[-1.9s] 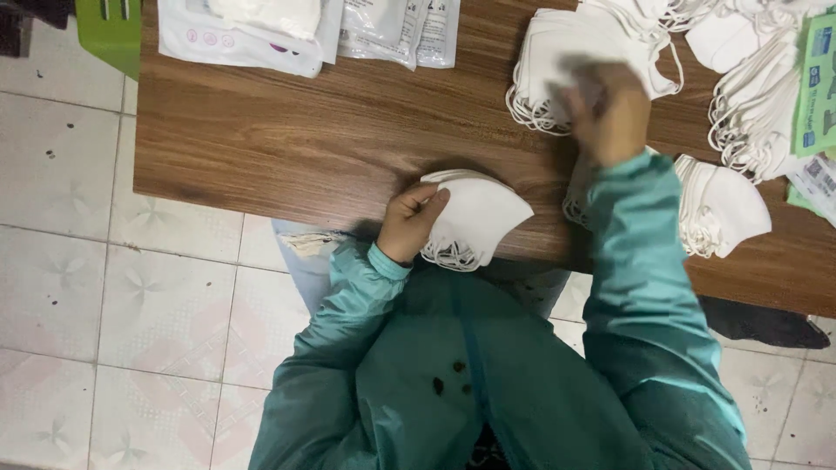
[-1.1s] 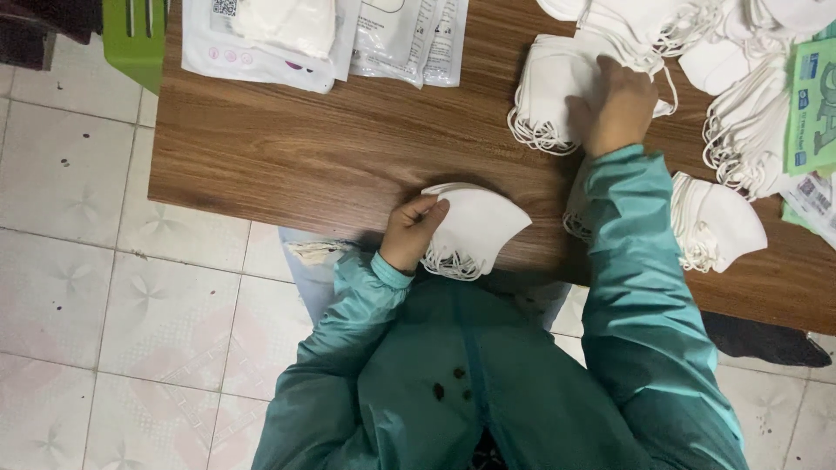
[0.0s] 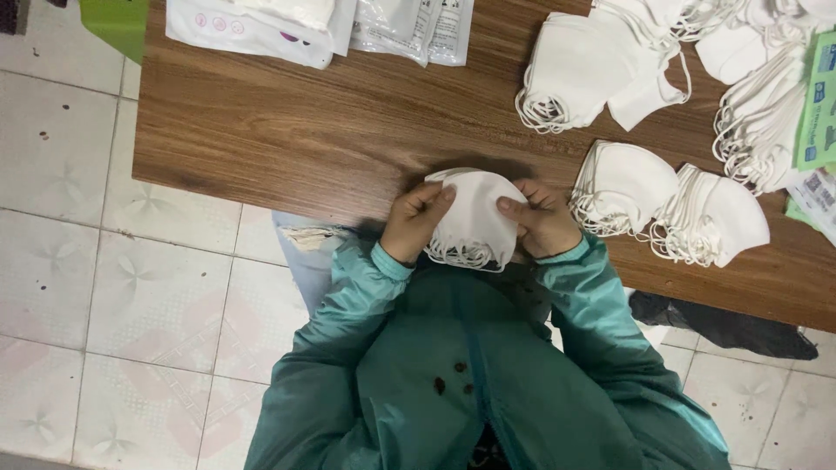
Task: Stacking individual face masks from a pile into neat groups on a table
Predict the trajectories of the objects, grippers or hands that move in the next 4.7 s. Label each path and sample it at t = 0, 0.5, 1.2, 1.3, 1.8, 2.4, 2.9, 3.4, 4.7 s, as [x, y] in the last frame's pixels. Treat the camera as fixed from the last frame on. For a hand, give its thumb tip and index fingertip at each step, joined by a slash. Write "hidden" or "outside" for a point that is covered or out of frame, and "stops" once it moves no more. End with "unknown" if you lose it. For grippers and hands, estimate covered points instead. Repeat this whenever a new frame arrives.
stack of white face masks: [473, 217] [466, 214] [459, 212] [459, 211] [470, 199] [478, 204] [455, 166] stops
left hand: [452, 194]/[456, 191] [443, 188]/[448, 185] [441, 189]/[445, 186] [440, 188]/[444, 185] [451, 173]/[458, 171] [451, 177]/[453, 170] [442, 189]/[455, 182] [442, 199]/[457, 194] [448, 196]/[456, 185]
right hand: [495, 202]/[499, 196] [495, 206]/[501, 205] [489, 207]/[491, 204] [497, 195]/[503, 180] [571, 82]/[611, 34] [630, 72]/[633, 56] [557, 193]/[564, 187] [524, 208]/[531, 203] [544, 159]/[548, 163]

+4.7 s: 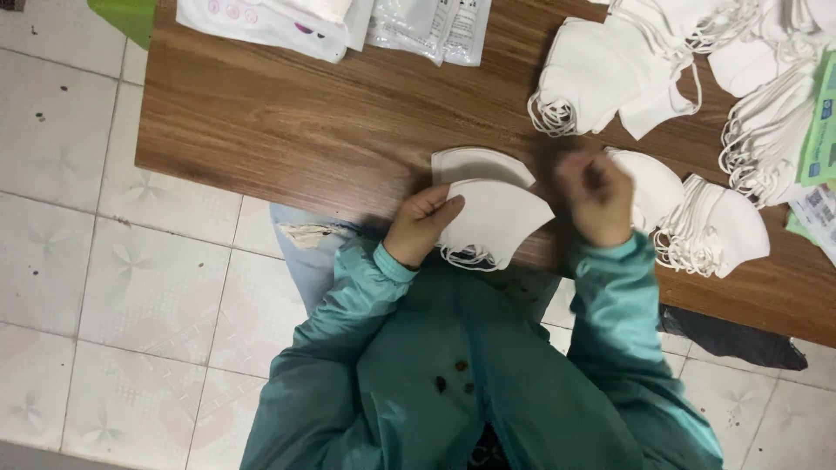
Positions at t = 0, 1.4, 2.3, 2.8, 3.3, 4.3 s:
stack of white face masks: [492, 221] [474, 209] [476, 215] [499, 215] [495, 214] [472, 210]
left hand: [462, 196]/[470, 185] [459, 178]/[467, 170] [456, 184]/[466, 177] [462, 182]/[474, 176] [466, 190]/[472, 175] [458, 185]/[462, 172]
right hand: [560, 162]/[563, 167] [566, 177]/[572, 173] [588, 181]/[594, 178] [540, 190]/[542, 184] [582, 126]/[585, 127] [565, 174]/[572, 166]

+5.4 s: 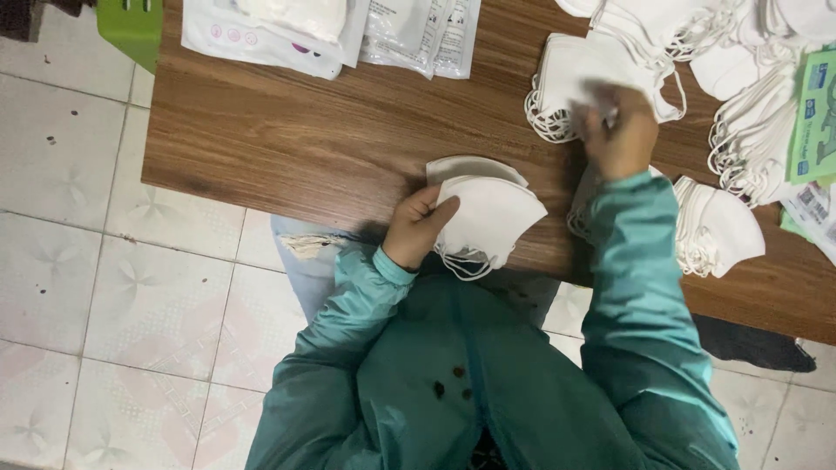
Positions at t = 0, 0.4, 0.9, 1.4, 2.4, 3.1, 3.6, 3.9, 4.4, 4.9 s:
stack of white face masks: [489, 219] [487, 219] [483, 213] [488, 215] [471, 216] [498, 212] [497, 205] [500, 207] [500, 218] [503, 216]
white face mask: [575, 72] [578, 76] [581, 138] [496, 211] [542, 212] hidden hidden hidden hidden hidden
left hand: [456, 201]/[464, 187] [454, 202]/[461, 185] [453, 191]/[456, 180] [452, 185]/[460, 177] [446, 186]/[455, 181] [465, 189]/[468, 169] [466, 185]/[469, 163] [468, 189]/[458, 150] [476, 185]/[483, 179] [473, 189]/[478, 184]
right hand: [577, 105]/[589, 84] [581, 102]/[609, 65] [588, 140]/[603, 142] [515, 204]/[522, 201] [549, 197]/[560, 198] [572, 122]/[585, 118] [577, 93]/[614, 57] [600, 102]/[617, 95] [527, 203]/[534, 197] [583, 126]/[591, 129]

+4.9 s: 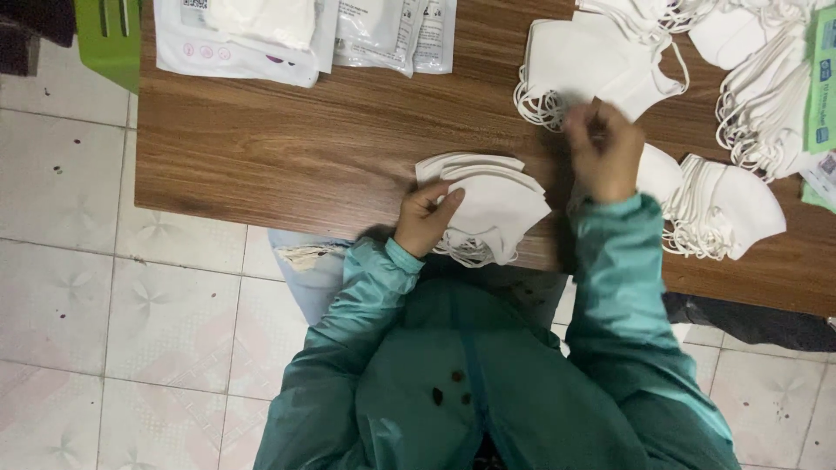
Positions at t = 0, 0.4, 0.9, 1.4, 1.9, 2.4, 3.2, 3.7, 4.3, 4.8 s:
white face mask: [570, 63] [565, 58] [553, 135] [494, 211] [489, 212] hidden hidden hidden hidden hidden
white face mask: hidden hidden hidden [563, 64] [563, 64] [561, 60] [551, 129] [498, 211] hidden hidden
left hand: [461, 190]/[466, 185] [461, 192]/[463, 198] [453, 192]/[459, 189] [452, 186]/[464, 188] [462, 195]/[469, 193] [459, 194]/[452, 212] [454, 193]/[462, 192] [455, 189]/[468, 188] [459, 196]/[463, 191] [462, 193]/[450, 213]
right hand: [569, 116]/[578, 118] [572, 76]/[607, 33] [558, 136]/[587, 106] [513, 208]/[526, 184] [499, 208]/[511, 183] [571, 69]/[609, 20] [545, 132]/[573, 116] [511, 206]/[521, 193] [554, 134]/[567, 134] [570, 74]/[610, 29]

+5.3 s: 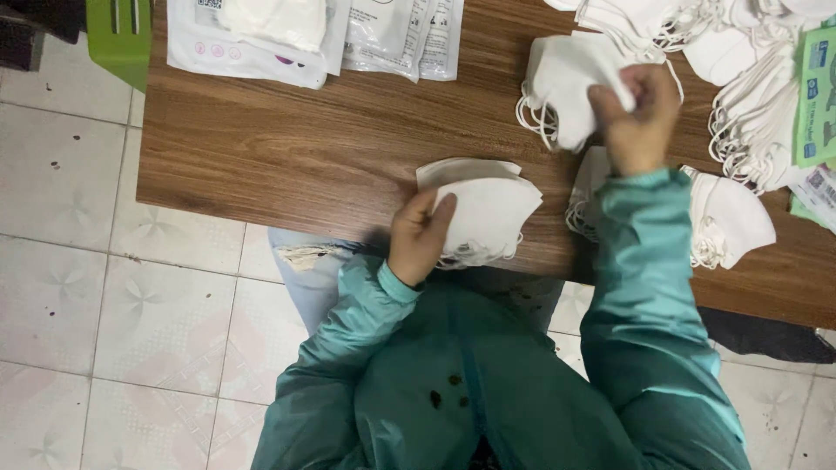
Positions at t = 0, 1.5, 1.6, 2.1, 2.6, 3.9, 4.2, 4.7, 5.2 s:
stack of white face masks: [460, 168] [486, 216] [502, 217] [672, 197] [628, 201] stops
stack of white face masks: [486, 215] [412, 194] [415, 197] [464, 215] [483, 217] stops
white face mask: hidden hidden hidden hidden hidden [543, 100] [543, 100] [540, 98] [525, 114]
left hand: [452, 200]/[455, 188] [372, 176]/[378, 156] [375, 178]/[381, 158] [427, 192]/[432, 177] [450, 193]/[459, 185] [446, 184]/[462, 179] [453, 193]/[461, 185] [447, 199]/[461, 189] [446, 196]/[460, 186]
right hand: [597, 89]/[619, 81] [471, 211]/[493, 170] [489, 214]/[513, 171] [659, 205]/[736, 168] [571, 92]/[611, 42] [510, 194]/[512, 188] [508, 176]/[512, 168] [551, 111]/[591, 69] [562, 104]/[562, 102]

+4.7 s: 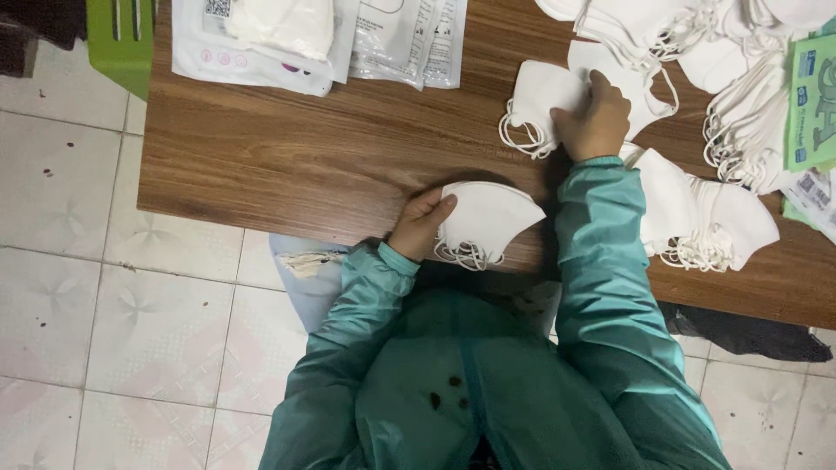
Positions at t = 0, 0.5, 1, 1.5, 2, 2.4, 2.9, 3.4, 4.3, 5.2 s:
white face mask: [543, 99] [531, 114] [530, 115] [498, 212] [486, 212] hidden hidden hidden hidden hidden
white face mask: hidden hidden hidden [537, 117] [537, 117] [534, 116] [535, 116] [539, 119] [492, 208] [527, 203]
right hand: [554, 112]/[593, 71] [566, 105]/[567, 103] [545, 111]/[562, 102] [509, 202]/[520, 197] [498, 203]/[509, 200] [541, 128]/[574, 103] [535, 133]/[584, 75] [545, 130]/[569, 113] [511, 198]/[519, 182] [554, 190]/[562, 186]

